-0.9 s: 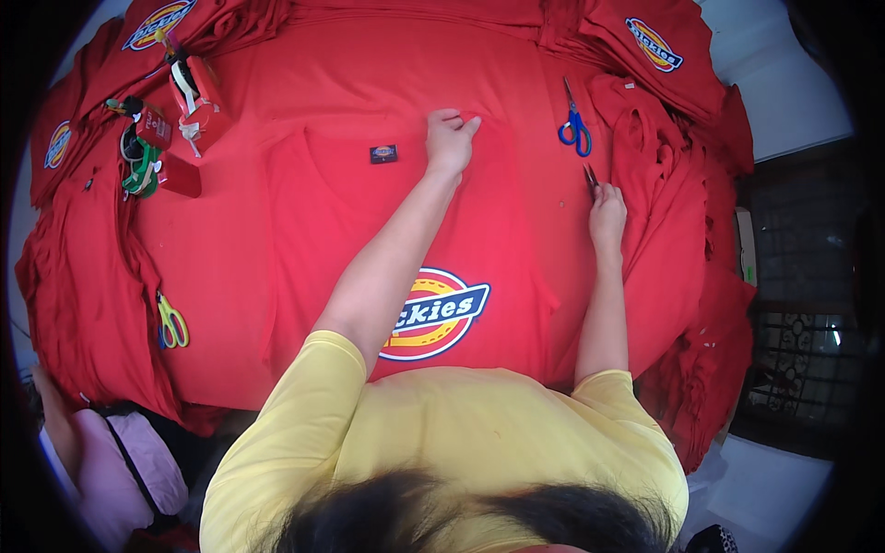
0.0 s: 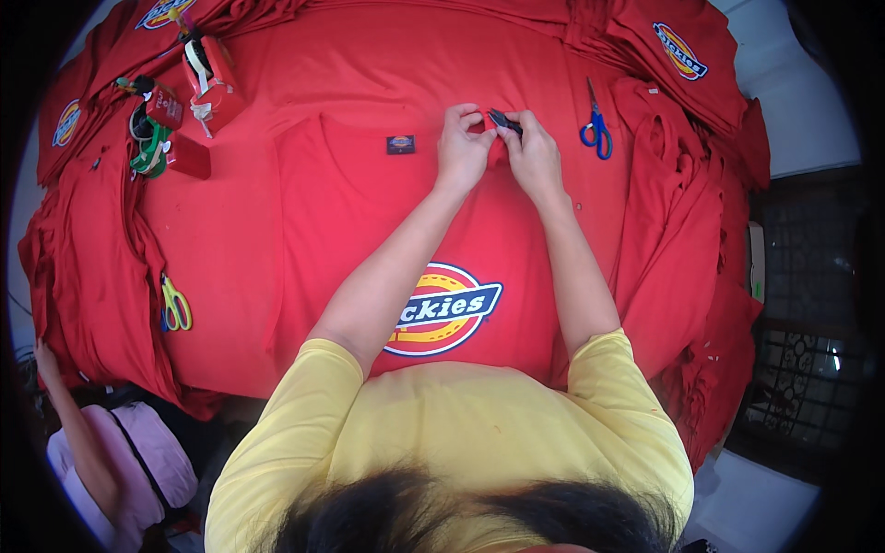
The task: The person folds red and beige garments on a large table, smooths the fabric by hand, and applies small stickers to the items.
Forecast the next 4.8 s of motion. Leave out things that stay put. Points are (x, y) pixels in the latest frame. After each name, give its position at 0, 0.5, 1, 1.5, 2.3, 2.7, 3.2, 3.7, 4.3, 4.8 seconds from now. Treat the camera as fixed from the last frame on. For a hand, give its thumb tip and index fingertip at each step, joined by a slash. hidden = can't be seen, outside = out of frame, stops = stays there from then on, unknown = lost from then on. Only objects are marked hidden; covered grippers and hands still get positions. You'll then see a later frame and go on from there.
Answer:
black thread snips: (507, 123) (602, 175) (615, 217) stops
left hand: (493, 131)/(471, 109) (284, 233)/(276, 223) (266, 317)/(256, 301) (321, 120)/(307, 110) (330, 93)/(321, 99) (334, 98)/(320, 96) (333, 97)/(315, 92) (353, 173)/(339, 141) (376, 186)/(333, 123) (434, 261)/(438, 205)
right hand: (506, 128)/(513, 120) (595, 185)/(608, 162) (578, 278)/(581, 269) (497, 91)/(511, 92) (506, 105)/(524, 103) (503, 106)/(516, 105) (508, 104)/(520, 96) (445, 200)/(450, 193) (509, 130)/(505, 115) (512, 99)/(522, 97)

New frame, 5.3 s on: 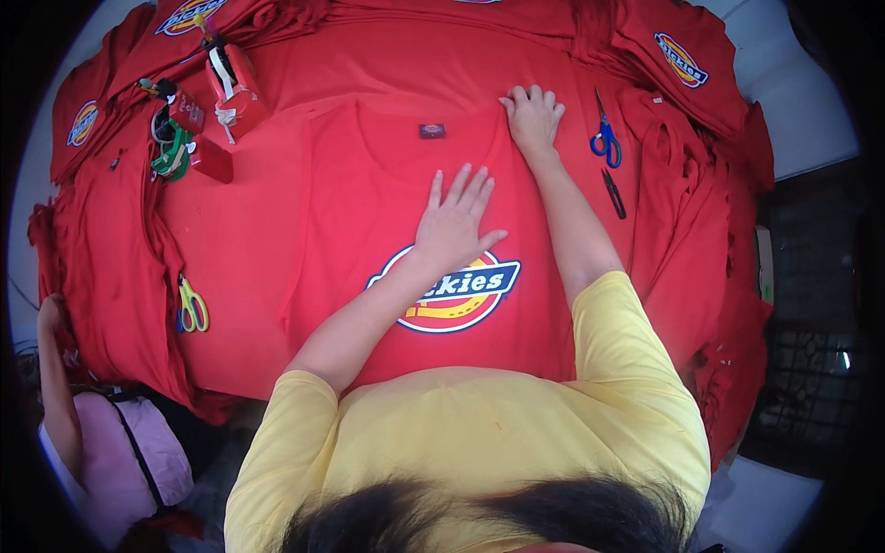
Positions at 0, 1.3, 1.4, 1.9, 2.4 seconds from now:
left hand: (499, 229)/(489, 180) (406, 212)/(383, 172) (411, 221)/(393, 180) (313, 242)/(306, 220) (257, 291)/(246, 271)
right hand: (505, 98)/(515, 95) (467, 137)/(504, 99) (464, 136)/(498, 103) (593, 235)/(598, 210) (596, 262)/(603, 241)

